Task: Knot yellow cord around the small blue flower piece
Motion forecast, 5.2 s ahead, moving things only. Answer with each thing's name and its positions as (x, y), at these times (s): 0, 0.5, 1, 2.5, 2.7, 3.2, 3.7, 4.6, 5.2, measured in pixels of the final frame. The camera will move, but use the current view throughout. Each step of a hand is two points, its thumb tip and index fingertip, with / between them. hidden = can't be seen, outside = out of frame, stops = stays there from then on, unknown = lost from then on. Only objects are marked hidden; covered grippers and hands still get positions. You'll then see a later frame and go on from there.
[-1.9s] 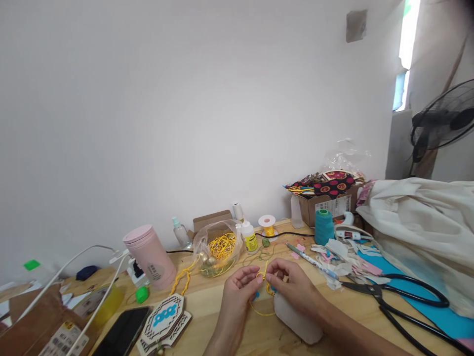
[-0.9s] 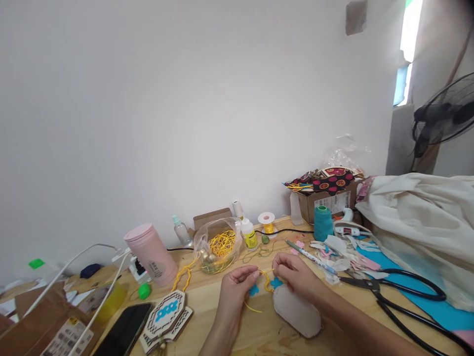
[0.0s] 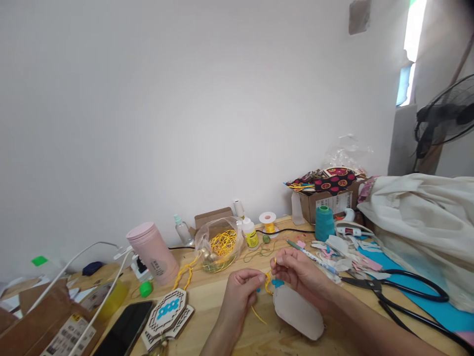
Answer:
yellow cord: (268, 279) (269, 278) (269, 278) (275, 284) (274, 283) (273, 283) (269, 280) (260, 270) (264, 276)
pale octagonal wooden plaque: (298, 312) (298, 313) (297, 315) (310, 321) (309, 318) (305, 314) (305, 314) (303, 312) (301, 330)
left hand: (265, 274)/(265, 279) (270, 277)/(269, 271) (268, 276)/(268, 276) (275, 286)/(277, 294) (273, 283)/(275, 288) (274, 283)/(277, 281) (270, 279)/(272, 284) (255, 266)/(256, 271) (260, 273)/(264, 283)
right hand: (277, 258)/(279, 262) (277, 253)/(279, 259) (276, 252)/(277, 257) (288, 244)/(297, 244) (287, 244)/(295, 243) (285, 246)/(291, 243) (281, 250)/(288, 247) (267, 283)/(265, 289) (278, 287)/(264, 287)

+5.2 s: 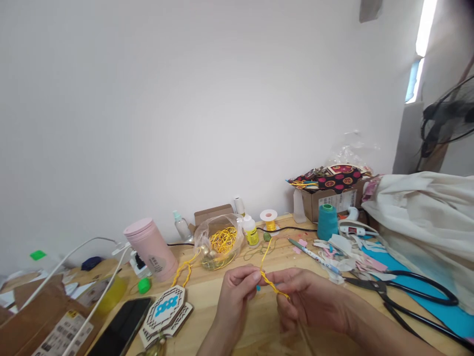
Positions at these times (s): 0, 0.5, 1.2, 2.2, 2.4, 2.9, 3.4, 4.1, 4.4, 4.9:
yellow cord: (264, 276) (263, 277) (266, 275) (257, 274) (262, 280) (265, 278) (264, 280) (264, 281) (264, 280) (271, 286)
pale octagonal wooden plaque: (304, 334) (324, 309) hidden (305, 327) (309, 333) (307, 336) (309, 333) (290, 342) stops
left hand: (261, 272)/(264, 283) (257, 274)/(259, 278) (262, 270)/(264, 276) (252, 267)/(253, 269) (255, 268)/(256, 274) (259, 271)/(260, 276) (259, 271)/(259, 278) (261, 273)/(261, 278) (260, 272)/(261, 278) (267, 277)/(271, 283)
right hand: (280, 288)/(265, 288) (276, 268)/(282, 297) (270, 283)/(272, 281) (288, 318)/(264, 296) (288, 324)/(264, 309) (273, 305)/(271, 293) (274, 288)/(270, 308) (279, 296)/(259, 298) (274, 263)/(263, 286) (267, 271)/(272, 288)

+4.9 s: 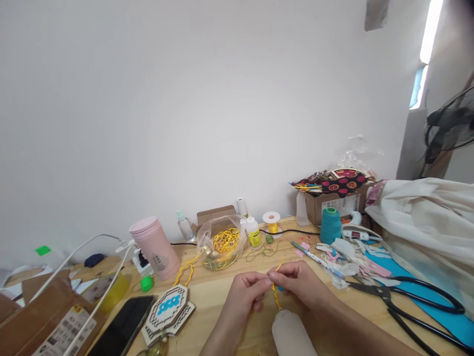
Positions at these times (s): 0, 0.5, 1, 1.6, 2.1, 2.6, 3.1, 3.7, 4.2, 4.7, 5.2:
yellow cord: (274, 288) (280, 276) (267, 284) (273, 274) (273, 274) (271, 274) (272, 273) (268, 271) (268, 273) (270, 275) (274, 276)
pale octagonal wooden plaque: (294, 340) (297, 331) (294, 335) (296, 335) (292, 336) (291, 334) (292, 333) (287, 329) (286, 329) (288, 333) (289, 332)
left hand: (270, 278)/(274, 285) (249, 267)/(252, 273) (263, 267)/(267, 264) (262, 265)/(268, 262) (271, 271)/(281, 282) (272, 275)/(278, 287) (271, 274)/(275, 284) (267, 272)/(272, 273) (267, 274)/(273, 282) (272, 282)/(275, 295) (272, 276)/(279, 286)
right hand: (270, 272)/(275, 289) (276, 263)/(283, 276) (270, 280)/(267, 289) (271, 267)/(275, 283) (274, 264)/(278, 281) (274, 268)/(277, 284) (286, 247)/(287, 245) (271, 278)/(266, 280) (275, 271)/(273, 276) (274, 277)/(276, 280) (276, 269)/(278, 270)

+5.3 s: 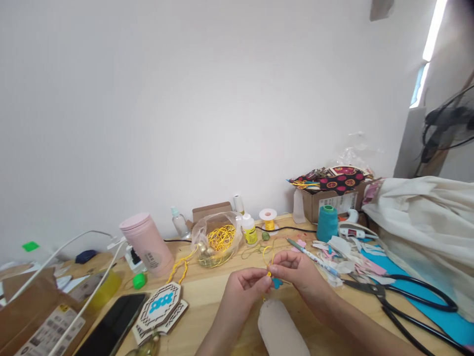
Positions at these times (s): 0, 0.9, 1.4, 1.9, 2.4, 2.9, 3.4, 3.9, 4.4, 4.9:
yellow cord: (269, 272) (267, 269) (268, 270) (268, 267) (267, 271) (278, 287) (262, 269) (262, 281) (268, 273) (266, 266)
pale octagonal wooden plaque: (283, 331) (279, 328) (279, 328) (277, 325) (270, 325) (279, 333) (263, 319) (268, 328) stops
left hand: (269, 276)/(274, 278) (266, 273)/(267, 286) (268, 274)/(271, 284) (269, 273)/(272, 271) (265, 276)/(269, 284) (276, 293)/(283, 301) (258, 270)/(260, 280) (266, 280)/(274, 286) (266, 276)/(269, 283) (265, 272)/(266, 281)
right hand: (271, 268)/(273, 268) (271, 262)/(271, 261) (269, 267)/(271, 262) (268, 266)/(271, 264) (275, 264)/(274, 274) (274, 270)/(273, 276) (268, 277)/(269, 284) (271, 274)/(271, 282) (275, 262)/(276, 273) (276, 262)/(275, 272)

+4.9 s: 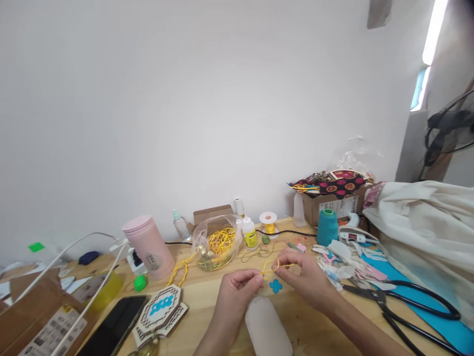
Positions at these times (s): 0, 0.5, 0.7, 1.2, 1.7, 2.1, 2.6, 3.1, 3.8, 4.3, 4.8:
yellow cord: (265, 270) (268, 283) (268, 280) (267, 277) (267, 278) (266, 277) (265, 280) (267, 280) (266, 285) stops
pale octagonal wooden plaque: (268, 329) (271, 338) (272, 338) (271, 337) (271, 337) (271, 337) (270, 337) (270, 339) stops
right hand: (274, 266)/(274, 275) (266, 276)/(267, 285) (266, 274)/(269, 284) (267, 275)/(269, 284) (268, 274)/(272, 283) (267, 272)/(272, 282) (266, 275)/(266, 279) (265, 283)/(261, 280) (266, 284)/(265, 288) stops

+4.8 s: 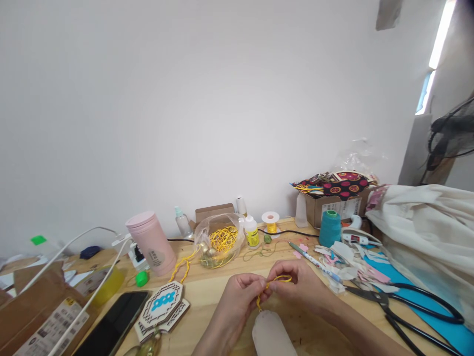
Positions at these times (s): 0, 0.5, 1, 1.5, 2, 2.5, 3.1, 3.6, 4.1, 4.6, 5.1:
yellow cord: (268, 285) (269, 282) (272, 284) (268, 276) (267, 280) (279, 288) (269, 272) (268, 273) (269, 272) (271, 283) (274, 282)
pale octagonal wooden plaque: (274, 339) (275, 338) (274, 338) (274, 337) (269, 332) (275, 334) (270, 327) (270, 327) (270, 329) (275, 337) (275, 337)
left hand: (268, 281)/(272, 290) (269, 282)/(271, 279) (271, 286)/(272, 286) (265, 280)/(265, 284) (266, 280)/(267, 281) (275, 292)/(276, 290) (261, 271)/(262, 272) (263, 271)/(263, 271) (262, 273)/(261, 270) (271, 285)/(271, 284) (274, 285)/(273, 279)
right hand: (272, 284)/(267, 285) (276, 282)/(270, 285) (276, 283)/(269, 286) (271, 281)/(261, 272) (274, 276)/(273, 284) (273, 278)/(275, 285) (269, 275)/(267, 282) (270, 274)/(267, 281) (273, 272)/(270, 281) (271, 274)/(271, 284) (275, 277)/(274, 282)

